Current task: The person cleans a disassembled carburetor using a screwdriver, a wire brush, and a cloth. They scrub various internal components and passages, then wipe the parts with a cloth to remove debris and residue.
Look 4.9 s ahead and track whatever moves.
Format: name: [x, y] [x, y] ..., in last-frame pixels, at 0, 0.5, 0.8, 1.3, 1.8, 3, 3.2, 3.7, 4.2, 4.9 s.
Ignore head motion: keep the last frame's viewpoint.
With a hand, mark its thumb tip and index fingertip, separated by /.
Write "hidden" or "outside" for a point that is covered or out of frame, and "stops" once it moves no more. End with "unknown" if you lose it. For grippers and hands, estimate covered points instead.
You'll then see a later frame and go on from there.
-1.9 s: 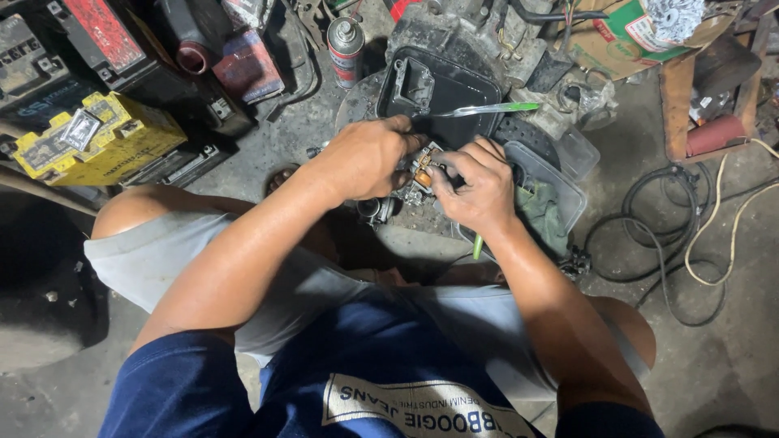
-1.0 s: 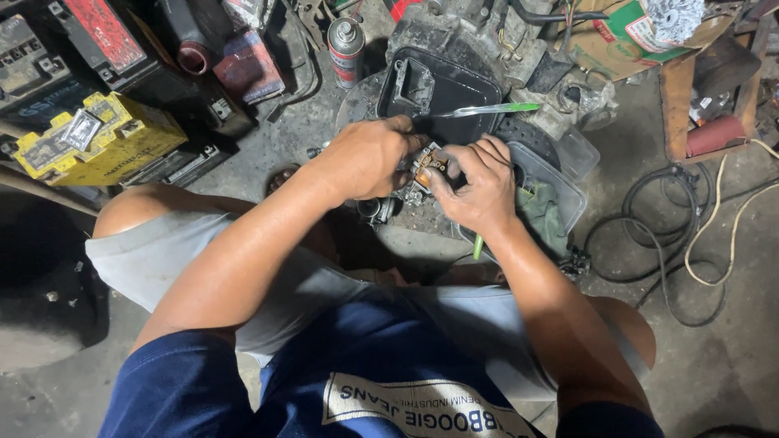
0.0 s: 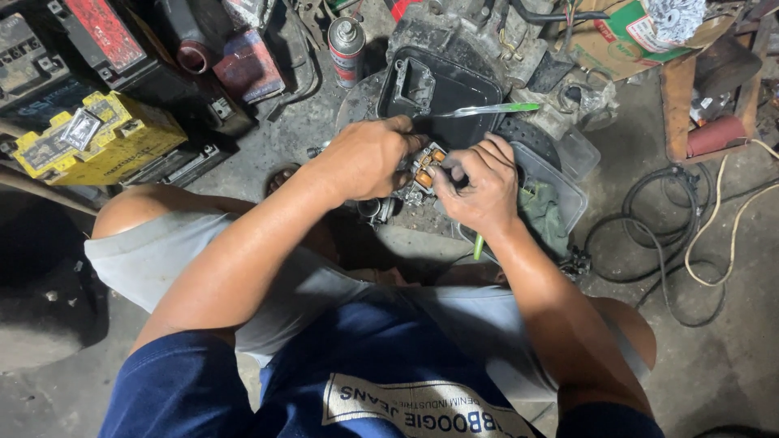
green-handled pliers: [478, 243] [478, 243] [478, 243] [478, 243] [478, 243] [510, 203] [541, 203] [585, 190] [584, 192] [498, 175]
left hand: [405, 178]/[416, 149] [405, 177]/[415, 149] [405, 177]/[414, 149] [406, 177]/[414, 150] [405, 178]/[416, 148] [404, 175]/[413, 146] [401, 177]/[405, 151] [396, 176]/[400, 157] [399, 175]/[405, 155] [406, 178]/[413, 153]
right hand: [432, 166]/[445, 162] [435, 166]/[442, 159] [436, 166]/[440, 153] [433, 167]/[441, 163] [432, 162]/[444, 163] [497, 227]/[509, 225] [542, 211]/[535, 218] [570, 220]/[565, 224] [571, 209]/[570, 162] [505, 209]/[497, 175]

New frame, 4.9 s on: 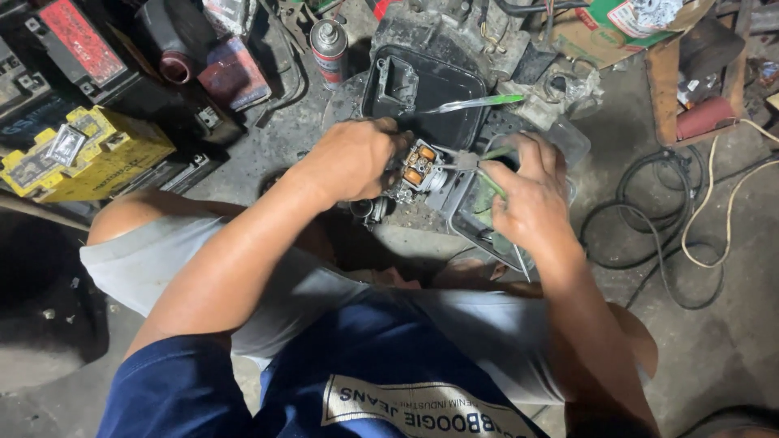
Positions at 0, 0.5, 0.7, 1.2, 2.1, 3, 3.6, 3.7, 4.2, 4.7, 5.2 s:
green-handled pliers: [481, 164] [476, 156] [471, 154] [471, 156] [471, 164] [470, 170] [471, 150] [470, 147] [469, 140] stops
left hand: [392, 173]/[397, 148] [390, 173]/[409, 140] [395, 172]/[414, 140] [397, 172]/[414, 140] [395, 174]/[415, 136] [396, 174]/[411, 136] [397, 174]/[416, 141] [398, 173]/[416, 140] [400, 172]/[418, 143] [382, 171]/[422, 135] [376, 177]/[415, 131]
right hand: [494, 199]/[484, 165] [498, 179]/[482, 157] [489, 174]/[475, 157] [489, 169]/[489, 166] [488, 178]/[488, 182] [485, 186]/[483, 187] [493, 160]/[484, 148] [495, 150]/[484, 145] [492, 127]/[487, 138] [488, 125]/[487, 130] [489, 139]/[489, 137]

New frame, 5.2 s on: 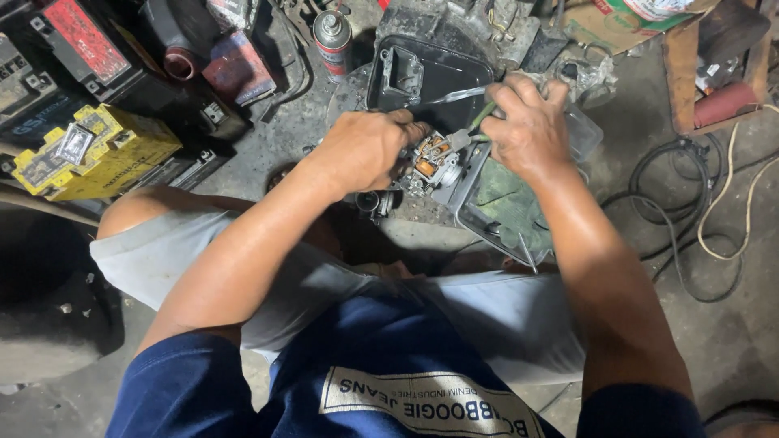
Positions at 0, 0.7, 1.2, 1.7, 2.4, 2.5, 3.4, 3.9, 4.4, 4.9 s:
carburetor body with orange floats: [426, 165] [428, 165] [433, 161] [434, 158] [437, 157] [436, 158] [427, 168] [412, 158] [411, 163] [410, 168]
green-handled pliers: [472, 133] [478, 143] [485, 148] [548, 187] [519, 187] [509, 186] [529, 201] stops
left hand: [380, 171]/[419, 124] [405, 167]/[422, 131] [407, 166]/[414, 134] [410, 169]/[419, 127] [409, 183]/[419, 121] [409, 192]/[434, 115] [396, 202]/[426, 133] [382, 190]/[406, 118] [382, 198]/[407, 124] [426, 93]/[429, 98]
right hand: [495, 130]/[496, 129] [502, 144]/[497, 153] [511, 153]/[505, 160] [552, 212]/[547, 202] [527, 192]/[540, 180] [517, 171]/[529, 153] [463, 149]/[462, 138] [465, 147]/[465, 136] [467, 152]/[466, 143] [465, 143]/[472, 132]

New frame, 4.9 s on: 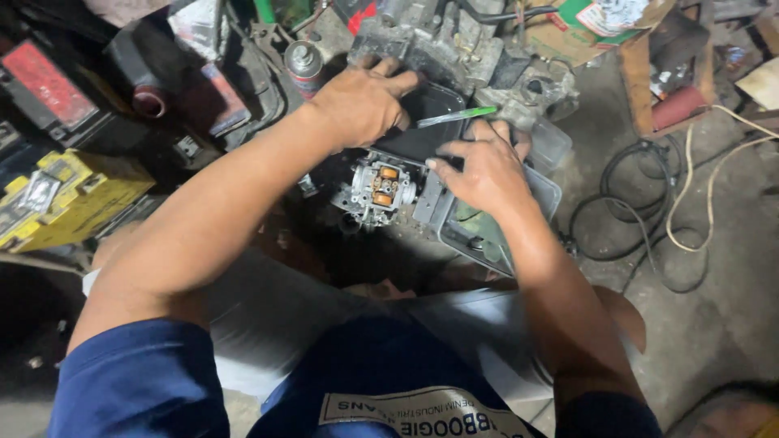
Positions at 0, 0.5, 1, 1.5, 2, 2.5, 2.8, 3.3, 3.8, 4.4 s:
toothbrush with green and clear handle: [450, 117] [457, 128] [504, 119] [509, 124] [510, 132] [506, 134] [504, 135] [504, 131] [496, 136] [480, 138]
metal carburetor float bowl: hidden hidden hidden hidden hidden [385, 109] [385, 111] [399, 101] [392, 95] [382, 87]
left hand: [392, 121]/[395, 126] [399, 140]/[393, 134] [387, 124]/[402, 117] [407, 116]/[409, 101] [362, 126]/[401, 102] [357, 105]/[357, 87] [363, 134]/[362, 76] [355, 106]/[395, 70] [380, 102]/[413, 83] [346, 115]/[379, 37]
right hand: [434, 167]/[440, 155] [456, 140]/[456, 125] [523, 130]/[533, 117] [518, 139]/[521, 121] [518, 143]/[520, 125] [510, 142]/[518, 127] [510, 143]/[514, 126] [506, 138]/[512, 122] [506, 139]/[514, 130] [480, 148]/[486, 132]

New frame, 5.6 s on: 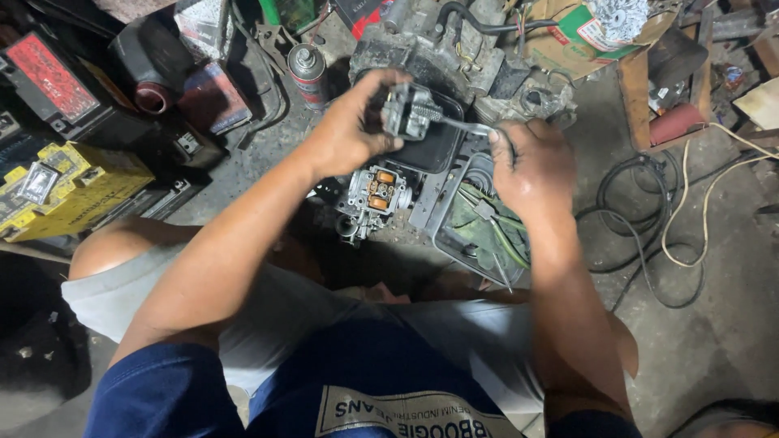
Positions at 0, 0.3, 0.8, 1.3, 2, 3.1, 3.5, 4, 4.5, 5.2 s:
toothbrush with green and clear handle: [478, 129] [466, 135] [479, 124] [481, 124] [475, 126] [472, 124] [483, 115] [469, 144] [460, 144] [468, 127]
left hand: [390, 149]/[408, 81] [381, 136]/[406, 70] [398, 156]/[418, 90] [399, 143]/[412, 73] [406, 117]/[415, 88] [402, 89]/[398, 117] [410, 87]/[404, 127] [404, 109]/[412, 93] [397, 140]/[401, 69] [388, 132]/[407, 64]
right hand: [495, 135]/[500, 128] [484, 146]/[487, 150] [495, 139]/[495, 120] [502, 135]/[508, 127] [488, 135]/[488, 130] [484, 134]/[486, 124] [494, 119]/[498, 104] [479, 154]/[479, 155] [475, 149]/[470, 174] [473, 136]/[480, 123]

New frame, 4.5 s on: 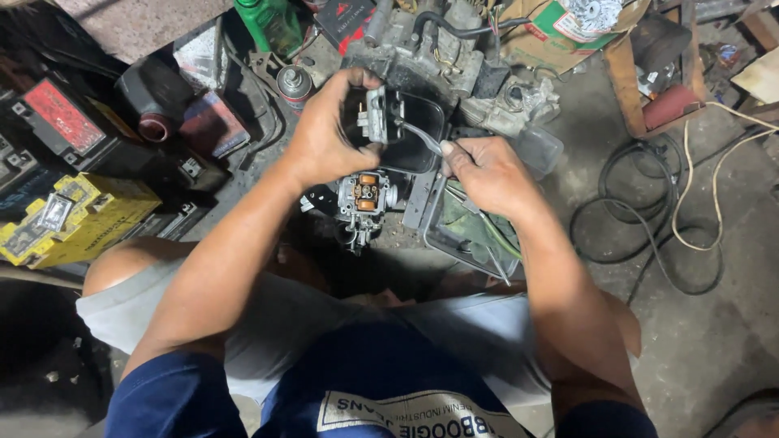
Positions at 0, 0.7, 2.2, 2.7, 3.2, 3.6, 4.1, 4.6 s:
toothbrush with green and clear handle: [437, 147] [442, 131] [456, 118] [431, 144] [427, 140] [430, 136] [421, 135] [423, 145]
metal carburetor float bowl: [379, 114] [378, 110] [351, 87] [377, 116] stops
left hand: [374, 149]/[370, 83] [364, 142]/[374, 77] [368, 125]/[338, 45] [377, 151]/[378, 78] [382, 144]/[371, 73] [379, 148]/[369, 80] [385, 141]/[359, 68] [381, 138]/[365, 73]
right hand: [451, 151]/[450, 176] [448, 139]/[453, 125] [493, 145]/[481, 128] [442, 156]/[443, 146] [440, 150]/[437, 145] [442, 147]/[444, 139] [433, 147]/[443, 140] [436, 155]/[437, 147]

